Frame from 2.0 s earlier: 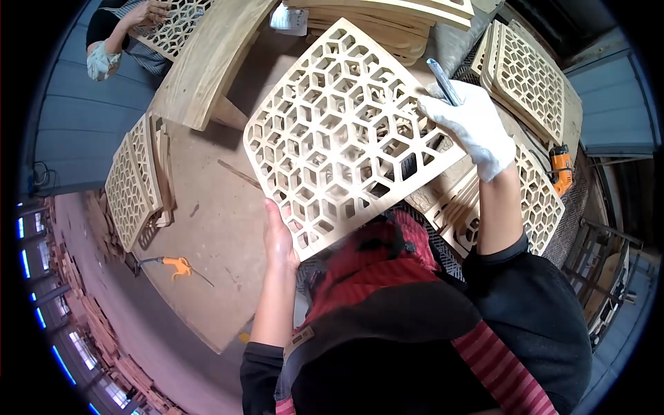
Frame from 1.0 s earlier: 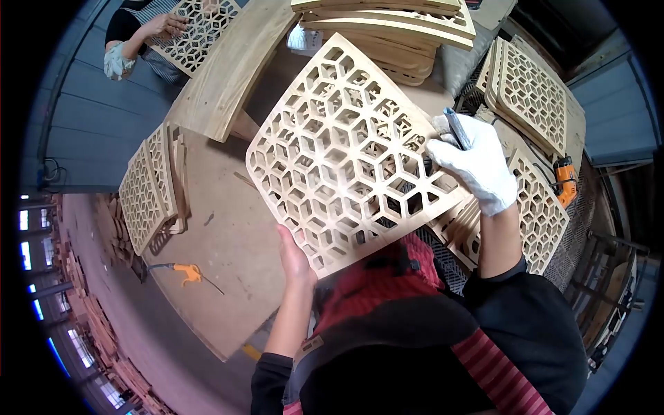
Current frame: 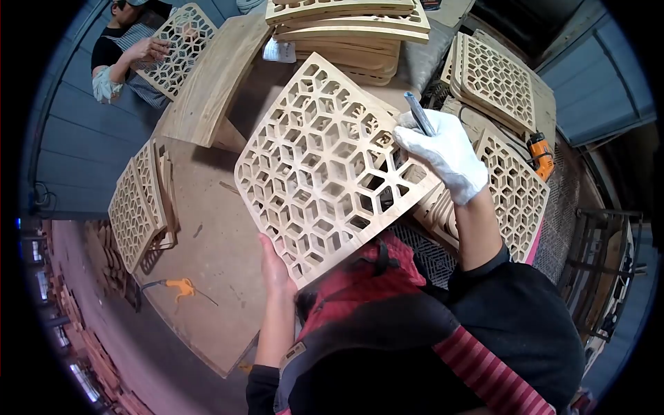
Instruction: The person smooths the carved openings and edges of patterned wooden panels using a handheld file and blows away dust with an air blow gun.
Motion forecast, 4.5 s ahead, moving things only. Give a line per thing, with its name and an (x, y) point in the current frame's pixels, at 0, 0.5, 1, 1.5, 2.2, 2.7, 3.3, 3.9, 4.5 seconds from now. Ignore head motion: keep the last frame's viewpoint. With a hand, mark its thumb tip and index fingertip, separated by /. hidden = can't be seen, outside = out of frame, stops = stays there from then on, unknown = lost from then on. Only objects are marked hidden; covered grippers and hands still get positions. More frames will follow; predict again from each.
wooden lattice panel: (324, 171) (330, 178) (328, 182) (322, 181) (318, 173) (317, 169) (306, 159) (302, 168) (267, 206)
pale blue sandpaper sleeve: (421, 117) (427, 106) (423, 107) (427, 107) (431, 106) (441, 109) (452, 117) (454, 128) (379, 164)
left hand: (260, 234)/(282, 222) (257, 238)/(282, 228) (255, 241)/(283, 230) (251, 236)/(276, 239) (266, 234)/(282, 233) (263, 238)/(284, 234) (268, 239)/(277, 230) (271, 246)/(276, 240) (265, 263)/(274, 259)
right hand: (396, 139)/(397, 131) (405, 121)/(402, 130) (403, 120)/(402, 130) (410, 117)/(404, 122) (413, 113)/(412, 122) (421, 118)/(415, 127) (425, 134)/(411, 116) (417, 149)/(404, 118) (340, 201)/(331, 160)

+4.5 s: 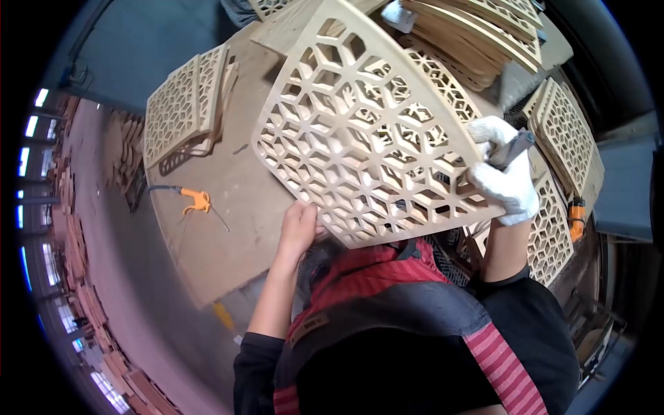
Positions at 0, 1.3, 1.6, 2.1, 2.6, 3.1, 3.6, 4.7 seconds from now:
wooden lattice panel: (358, 145) (225, 217) (226, 204) (224, 188) (225, 201) (224, 200) (221, 207) (215, 223)
pale blue sandpaper sleeve: (510, 151) (293, 180) (284, 174) (233, 181) (224, 185) (222, 186) (225, 188) (136, 227)
thin flat file: (309, 120) (309, 120) (309, 120) (309, 120) (305, 131) (303, 140) (239, 152) (196, 226)
left hand: (312, 205)/(321, 205) (175, 234)/(174, 206) (194, 210)/(178, 199) (223, 193)/(209, 170) (202, 192)/(198, 192) (205, 196)/(197, 186) (215, 201)/(204, 184) (129, 227)/(139, 211)
right hand: (469, 167)/(463, 129) (294, 178)/(304, 179) (281, 174)/(289, 175) (249, 194)/(241, 189) (259, 128)/(268, 120) (321, 149)/(317, 143) (235, 188)/(234, 187) (213, 225)/(225, 224)

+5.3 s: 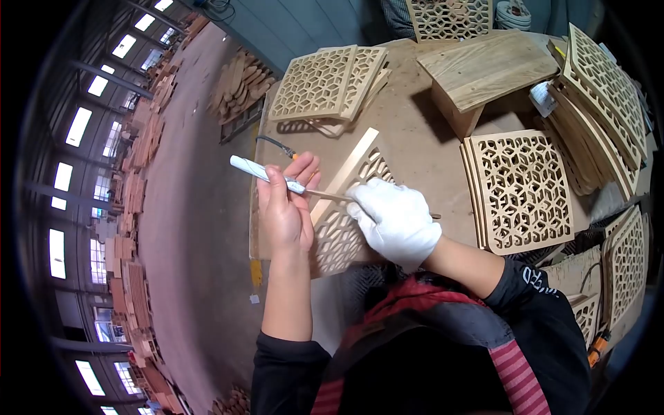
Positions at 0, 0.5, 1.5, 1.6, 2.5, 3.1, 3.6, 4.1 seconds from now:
wooden lattice panel: (345, 211) (346, 212) (347, 216) (347, 218) (377, 201) stops
pale blue sandpaper sleeve: (268, 175) (269, 181) (299, 164) (344, 147) (379, 208) (375, 205) (376, 204) (374, 210)
left hand: (267, 167)/(280, 165) (265, 171)/(282, 171) (309, 171)/(313, 165) (333, 173)/(318, 154) (373, 198)/(369, 189) (370, 196)/(360, 186) (379, 200)/(366, 191) (376, 196)/(359, 191)
right hand: (355, 209)/(356, 199) (359, 206)/(365, 200) (330, 194)/(322, 162) (369, 179)/(361, 151) (386, 215)/(382, 206) (383, 207)/(369, 219) (385, 216)/(371, 230) (380, 226)/(371, 222)

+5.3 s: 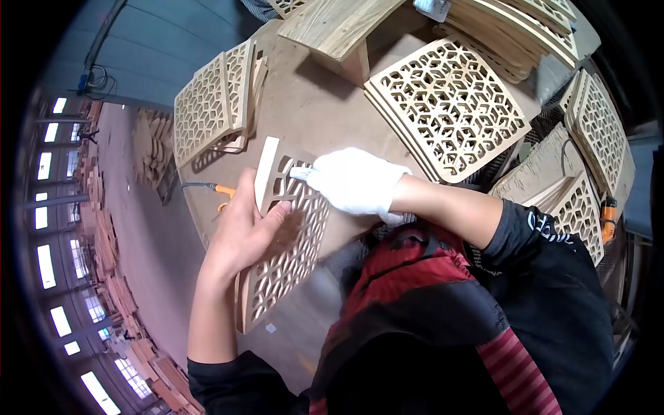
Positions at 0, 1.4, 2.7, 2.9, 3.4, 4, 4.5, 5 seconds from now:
wooden lattice panel: (284, 230) (299, 242) (306, 244) (298, 240) (298, 239) (295, 242) (301, 245) (296, 242)
pale blue sandpaper sleeve: (304, 174) (304, 170) (306, 169) (306, 169) (297, 173) (290, 189) (292, 185) (294, 182)
left hand: (283, 204)/(270, 185) (286, 208)/(280, 175) (291, 206)/(284, 171) (284, 207)/(278, 173) (276, 204)/(271, 167) (274, 207)/(268, 169) (288, 202)/(278, 161) (279, 206)/(270, 168)
right hand: (317, 183)/(311, 180) (325, 188)/(328, 188) (314, 184)/(318, 185) (328, 185)/(335, 189) (321, 187)/(326, 187) (331, 208)/(333, 205) (311, 200)/(316, 201) (322, 202)/(326, 199)

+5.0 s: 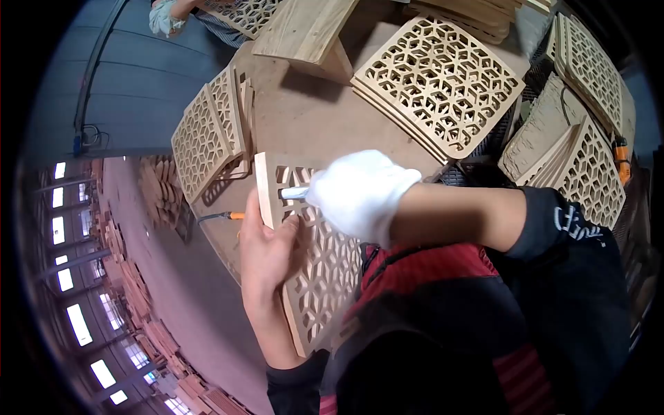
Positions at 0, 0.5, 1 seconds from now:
left hand: (289, 220)/(272, 185) (300, 215)/(285, 179) (287, 216)/(271, 181)
right hand: (329, 207)/(334, 203) (325, 210)/(325, 204) (357, 214)/(341, 202)

